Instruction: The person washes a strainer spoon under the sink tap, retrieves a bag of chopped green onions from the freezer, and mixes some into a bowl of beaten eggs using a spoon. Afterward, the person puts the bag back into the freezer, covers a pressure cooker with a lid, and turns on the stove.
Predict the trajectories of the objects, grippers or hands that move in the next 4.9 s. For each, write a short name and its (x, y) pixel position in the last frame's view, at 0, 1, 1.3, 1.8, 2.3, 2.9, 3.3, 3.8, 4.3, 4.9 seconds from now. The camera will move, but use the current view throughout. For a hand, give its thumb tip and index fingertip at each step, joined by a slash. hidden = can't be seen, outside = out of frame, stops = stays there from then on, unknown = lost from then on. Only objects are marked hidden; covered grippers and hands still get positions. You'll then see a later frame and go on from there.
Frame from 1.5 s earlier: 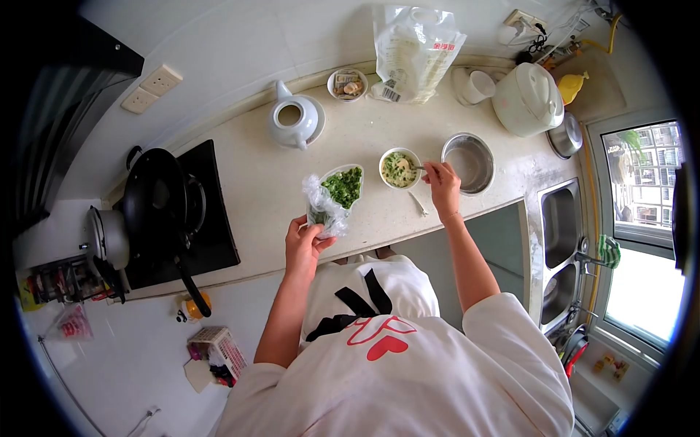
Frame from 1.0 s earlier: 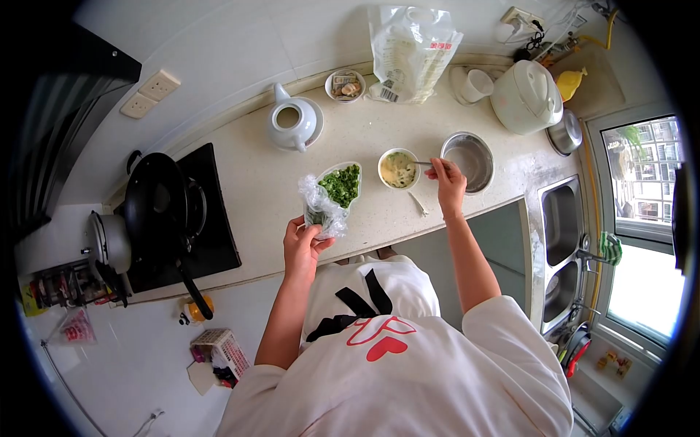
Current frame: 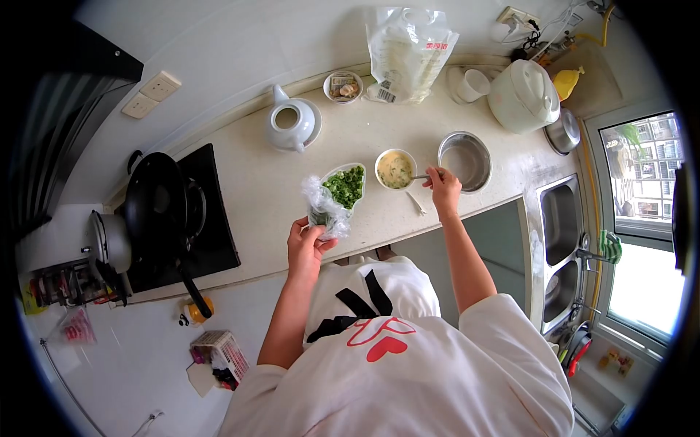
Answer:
dish of chopped green onions in a clear plastic bag: (335, 198) (335, 206) (337, 205) (341, 205) (341, 207) (347, 207) (353, 201) (373, 195) (376, 186) (380, 183)
left hand: (320, 226)/(314, 219) (320, 233)/(313, 226) (322, 233)/(315, 225) (326, 233)/(319, 225) (327, 235)/(320, 225) (332, 234)/(325, 224) (337, 228)/(330, 217) (361, 216)/(349, 204) (365, 206)/(352, 197) (371, 202)/(359, 191)
right hand: (430, 170)/(428, 173) (437, 172)/(432, 171) (428, 180)/(426, 180) (428, 182)/(426, 182) (430, 182)/(429, 178) (430, 185)/(428, 182) (435, 182)/(444, 181) (389, 188)/(398, 168) (393, 173)/(396, 162) (394, 174)/(399, 165)

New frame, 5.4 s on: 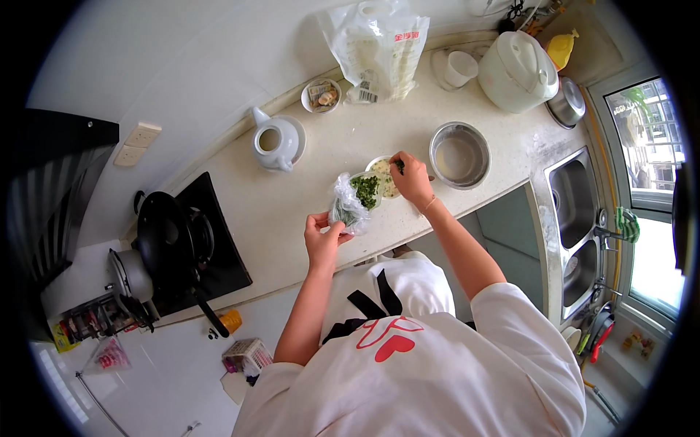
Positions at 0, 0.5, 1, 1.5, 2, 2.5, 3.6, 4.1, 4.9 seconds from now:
dish of chopped green onions in a clear plastic bag: (355, 200) (339, 212) (318, 216) (290, 219) (296, 286) (275, 405) outside outside outside
left hand: (342, 223)/(331, 217) (326, 235)/(318, 230) (299, 242)/(297, 234) (277, 250)/(272, 243) (300, 318)/(295, 314) (299, 420)/(295, 415) outside outside outside
right hand: (393, 166)/(394, 162) (390, 164)/(385, 160) (377, 171)/(373, 166) (370, 159)/(362, 153) (387, 167)/(371, 158) (265, 384)/(251, 385) outside outside outside

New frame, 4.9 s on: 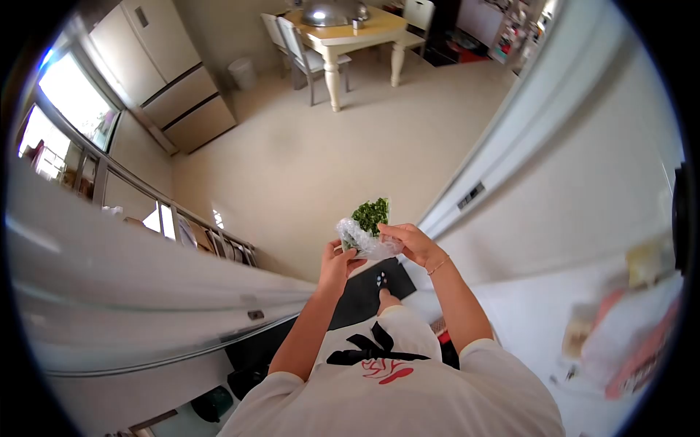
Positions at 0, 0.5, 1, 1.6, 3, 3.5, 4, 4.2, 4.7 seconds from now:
dish of chopped green onions in a clear plastic bag: (366, 227) (332, 125) (272, 83) (210, 88) (144, 103) (150, 94) (175, 88) stops
freezer drawer: (180, 97) (180, 97) (180, 97) (180, 97) (173, 98) (172, 101) (175, 114) (175, 115) (174, 104)
left hand: (353, 249)/(346, 240) (323, 143)/(320, 144) (263, 98)/(263, 100) (205, 104)/(205, 106) (141, 116)/(142, 117) (146, 105)/(148, 106) (173, 94)/(175, 96) (174, 94)/(176, 96) (154, 111)/(154, 113)
right hand: (382, 223)/(381, 239) (355, 107)/(350, 113) (294, 64)/(294, 68) (219, 81)/(219, 84) (181, 86)/(181, 80) (175, 94)/(179, 88) (175, 103)/(180, 98) (176, 103)/(181, 100) (174, 93)/(177, 94)

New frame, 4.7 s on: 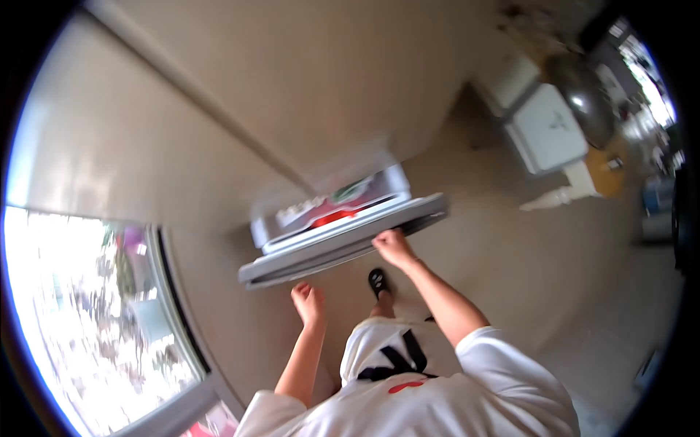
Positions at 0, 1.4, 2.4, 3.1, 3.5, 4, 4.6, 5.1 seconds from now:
left hand: (314, 290)/(306, 283) (572, 345)/(568, 343) (564, 418)/(562, 415) outside outside outside outside outside
right hand: (373, 245)/(376, 243) (565, 403)/(565, 398) outside outside outside outside outside outside

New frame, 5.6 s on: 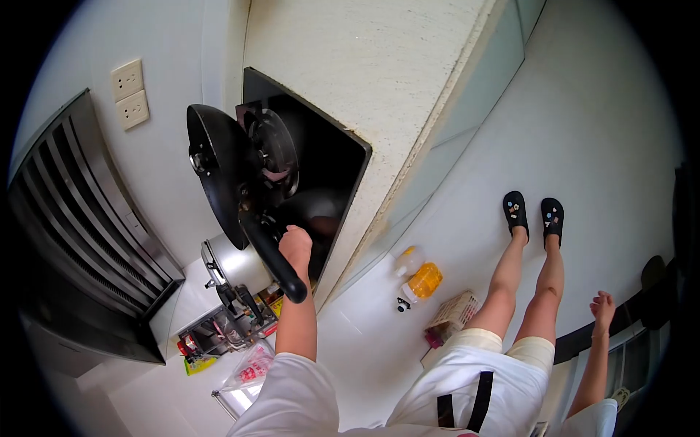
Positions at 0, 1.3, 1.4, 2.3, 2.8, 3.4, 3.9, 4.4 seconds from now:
left hand: (289, 224)/(296, 241) (289, 224)/(295, 237) (289, 224)/(295, 239) (293, 227)/(286, 235) (302, 232)/(288, 235) (295, 224)/(294, 245) stops
right hand: (603, 291)/(599, 292) (596, 274)/(593, 274) (594, 272)/(590, 272) (401, 207)/(392, 198) (351, 156)/(343, 147) (355, 158)/(351, 148) stops

